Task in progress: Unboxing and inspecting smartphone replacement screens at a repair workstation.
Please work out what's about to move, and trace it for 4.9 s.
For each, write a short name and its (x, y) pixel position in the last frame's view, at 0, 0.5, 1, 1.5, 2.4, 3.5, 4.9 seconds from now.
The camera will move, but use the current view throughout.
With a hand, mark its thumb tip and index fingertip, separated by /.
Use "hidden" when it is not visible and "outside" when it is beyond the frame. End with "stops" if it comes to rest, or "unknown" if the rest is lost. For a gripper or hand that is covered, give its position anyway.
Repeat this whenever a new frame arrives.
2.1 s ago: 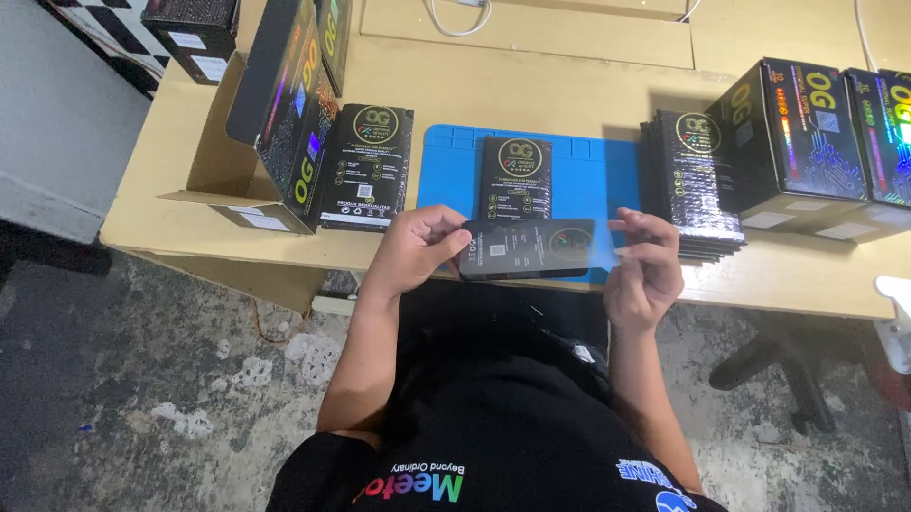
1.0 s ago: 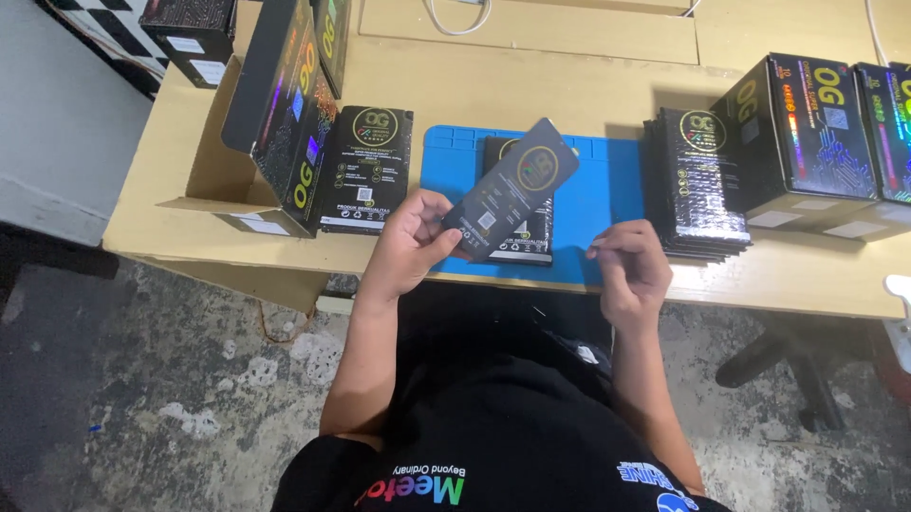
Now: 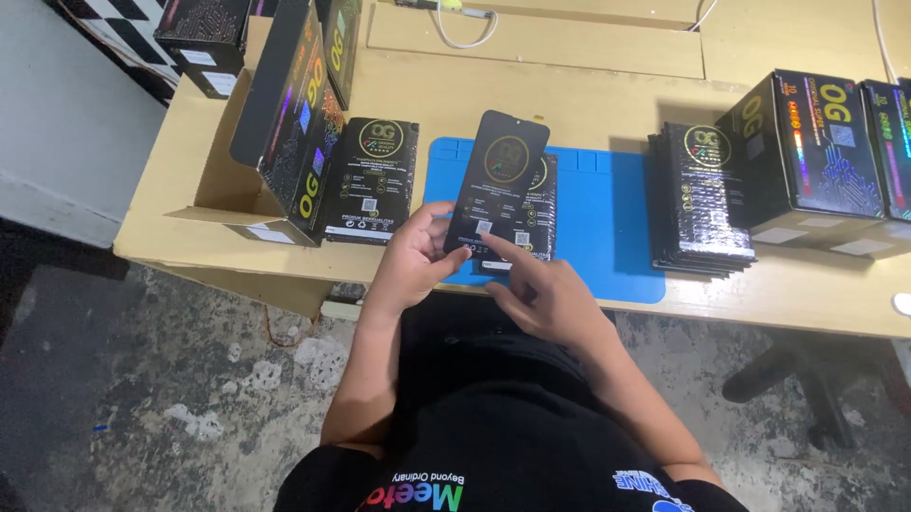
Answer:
phone screen with printed film: (497, 185) (497, 188) (501, 192) (533, 173) (526, 194) (529, 191) (554, 213)
left hand: (471, 253)/(466, 209) (472, 255)/(466, 210) (473, 259)/(469, 217) (507, 242)/(497, 193) (492, 220)/(508, 205) (510, 239)/(520, 208) (525, 257)/(535, 237)
right hand: (493, 287)/(486, 235) (488, 282)/(481, 230) (556, 196)/(564, 143) (521, 244)/(520, 204) (512, 252)/(514, 222) (531, 245)/(531, 221) (559, 228)/(547, 218)

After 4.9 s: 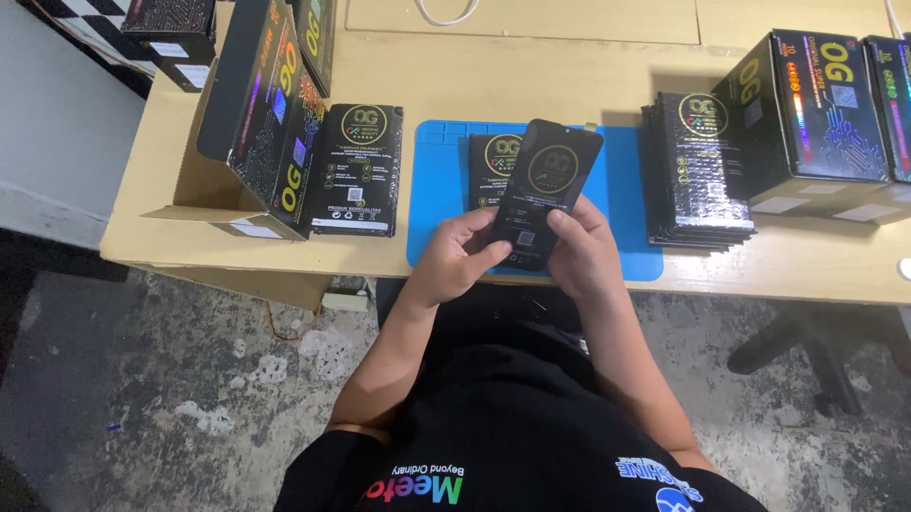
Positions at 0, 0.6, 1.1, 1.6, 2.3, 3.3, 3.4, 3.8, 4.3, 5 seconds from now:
phone screen with printed film: (544, 195) (556, 204) (552, 203) (545, 200) (518, 224) (504, 255) (504, 255) (506, 256) (511, 246) (551, 186)
left hand: (515, 241)/(525, 221) (518, 247)/(529, 235) (516, 247)/(528, 237) (515, 243)/(523, 234) (488, 214)/(496, 221) (480, 224)/(485, 194) (476, 221)/(483, 195) (470, 215)/(485, 193) (445, 195)/(485, 175) (539, 260)/(526, 195)
right hand: (550, 210)/(538, 200) (581, 198)/(542, 203) (577, 200)/(538, 199) (558, 215)/(542, 196) (529, 241)/(517, 223) (521, 259)/(500, 241) (521, 259)/(502, 243) (521, 260)/(503, 246) (524, 251)/(504, 238) (549, 218)/(551, 172)

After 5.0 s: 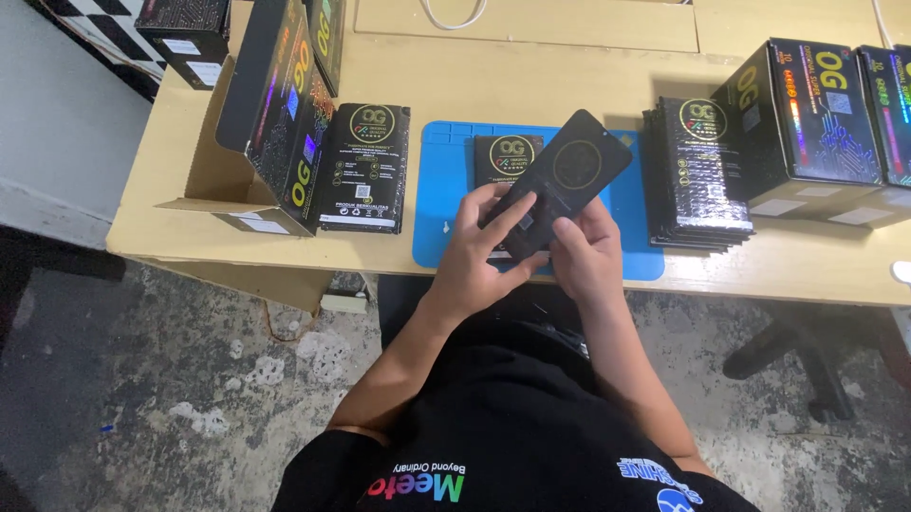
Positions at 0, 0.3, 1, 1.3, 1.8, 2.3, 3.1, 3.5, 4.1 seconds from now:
phone screen with printed film: (557, 186) (530, 179) (455, 155) (456, 159) (454, 156) (442, 151) (482, 165) (494, 167) (539, 172)
left hand: (545, 259)/(533, 194) (520, 240)/(517, 179) (460, 230)/(447, 152) (459, 243)/(447, 154) (464, 241)/(446, 149) (464, 233)/(431, 149) (490, 250)/(472, 168) (499, 237)/(481, 165) (505, 235)/(516, 184)
right hand: (555, 217)/(557, 173) (543, 240)/(561, 173) (500, 277)/(475, 266) (507, 283)/(476, 273) (504, 280)/(472, 259) (511, 292)/(481, 293) (513, 279)/(508, 244) (524, 274)/(518, 236) (543, 250)/(550, 183)

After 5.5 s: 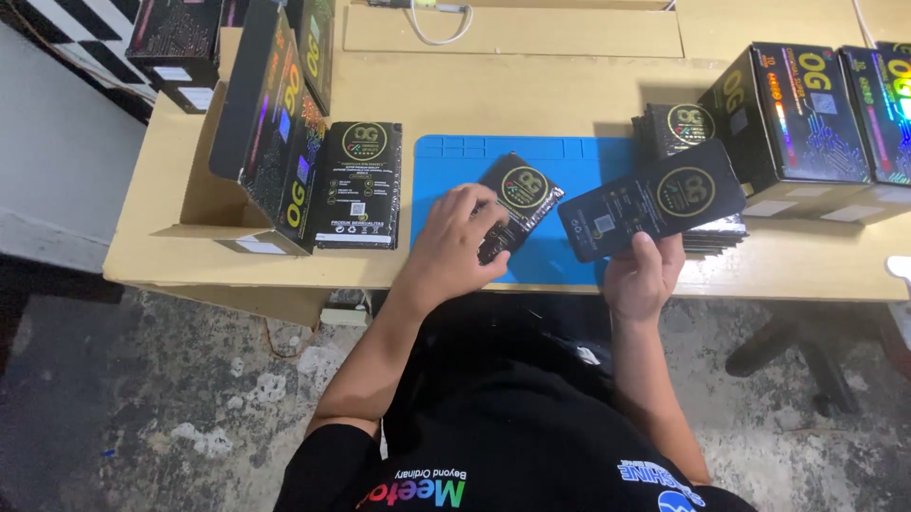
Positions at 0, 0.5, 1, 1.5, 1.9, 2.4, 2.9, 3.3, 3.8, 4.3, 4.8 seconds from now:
phone screen with printed film: (651, 201) (656, 204) (658, 204) (656, 201) (621, 200) (583, 219) hidden hidden hidden hidden hidden
black OG bubble pouch: (505, 208) (502, 254) (508, 246) (509, 253) (511, 250) (511, 242) (557, 217) (540, 182) (548, 177) (560, 184) (695, 202)
left hand: (504, 255)/(498, 229) (488, 287)/(530, 208) (521, 285)/(523, 197) (521, 288)/(527, 203) (516, 293)/(529, 206) (524, 284)/(520, 196) (566, 266)/(539, 169) (583, 228)/(500, 138) (531, 234)/(488, 162) (541, 247)/(508, 177) (558, 272)/(559, 224)
right hand: (645, 231)/(637, 216) (649, 235)/(648, 212) (650, 236)/(647, 215) (644, 237)/(640, 208) (611, 236)/(602, 204) (571, 262)/(565, 224) (570, 278)/(625, 177) (556, 267)/(553, 231) (576, 248)/(596, 185) (577, 264)/(591, 228) (711, 264)/(721, 237)

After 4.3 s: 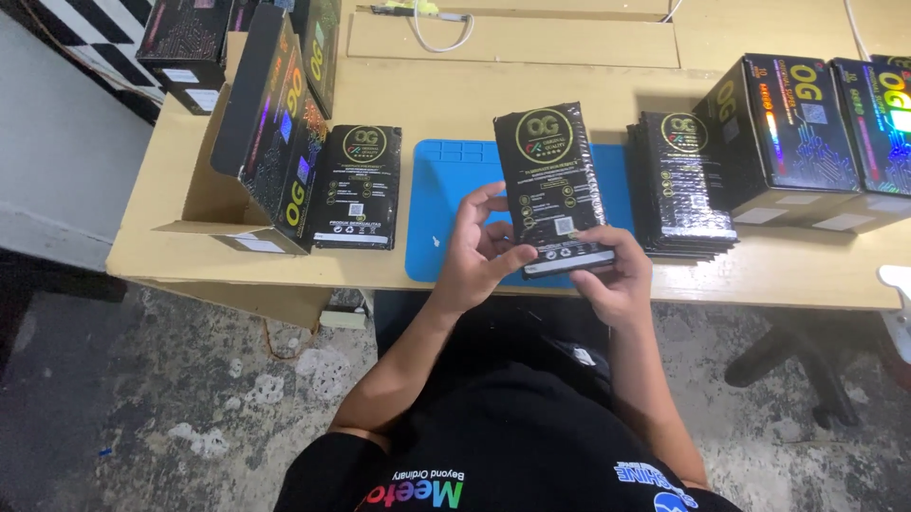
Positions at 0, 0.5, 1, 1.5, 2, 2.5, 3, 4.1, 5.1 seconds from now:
black OG bubble pouch: (554, 191) (685, 210) (698, 192) (690, 183) stops
black OG bubble pouch: (359, 186) (359, 186) (359, 186) (359, 186) (359, 186) (356, 189) (380, 209) (497, 226) (474, 215)
left hand: (535, 252)/(504, 184) (551, 276)/(553, 230) (551, 272)/(556, 235) (551, 273)/(560, 252) (427, 272)/(433, 247) (369, 253)/(377, 230) (363, 260)/(375, 248) (478, 269)/(452, 180) (456, 251)/(416, 181)
right hand: (571, 270)/(585, 235) (702, 271)/(712, 245) (706, 250)/(725, 224) (694, 233)/(714, 214) (689, 241)/(715, 203) (684, 243)/(716, 202) (690, 318)/(679, 302) (568, 234)/(562, 221) (598, 234)/(588, 226)

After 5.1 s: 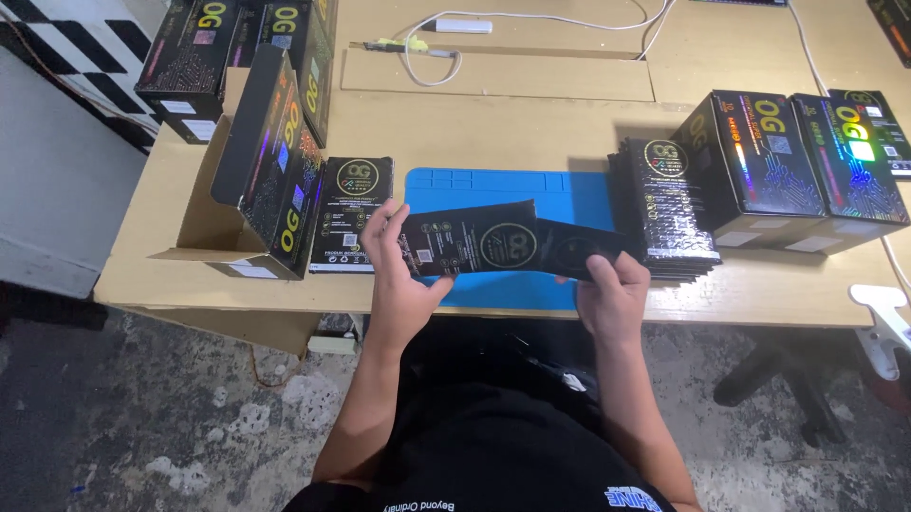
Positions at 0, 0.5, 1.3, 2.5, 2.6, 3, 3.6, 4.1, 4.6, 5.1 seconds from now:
black OG bubble pouch: (467, 240) (449, 207) (450, 221) (452, 231) (456, 221) stops
phone screen with printed film: (572, 250) (595, 218) (597, 215) (561, 240) (552, 255) (516, 266) (519, 255) (511, 254) (491, 234) (485, 235)
left hand: (450, 275)/(410, 208) (460, 260)/(402, 233) (416, 248)/(411, 221) (443, 277)/(457, 275) (455, 277)/(463, 262) (458, 284)/(451, 289) (467, 300)/(466, 268) (460, 294)/(458, 260) (431, 268)/(411, 220) (416, 261)/(405, 227)
right hand: (586, 257)/(577, 250) (625, 258)/(619, 249) (625, 258)/(622, 247) (598, 269)/(589, 263) (588, 272)/(576, 268) (574, 272)/(562, 262) (593, 260)/(593, 252) (566, 269)/(568, 267) (545, 287)/(543, 289) (554, 290)/(553, 292)

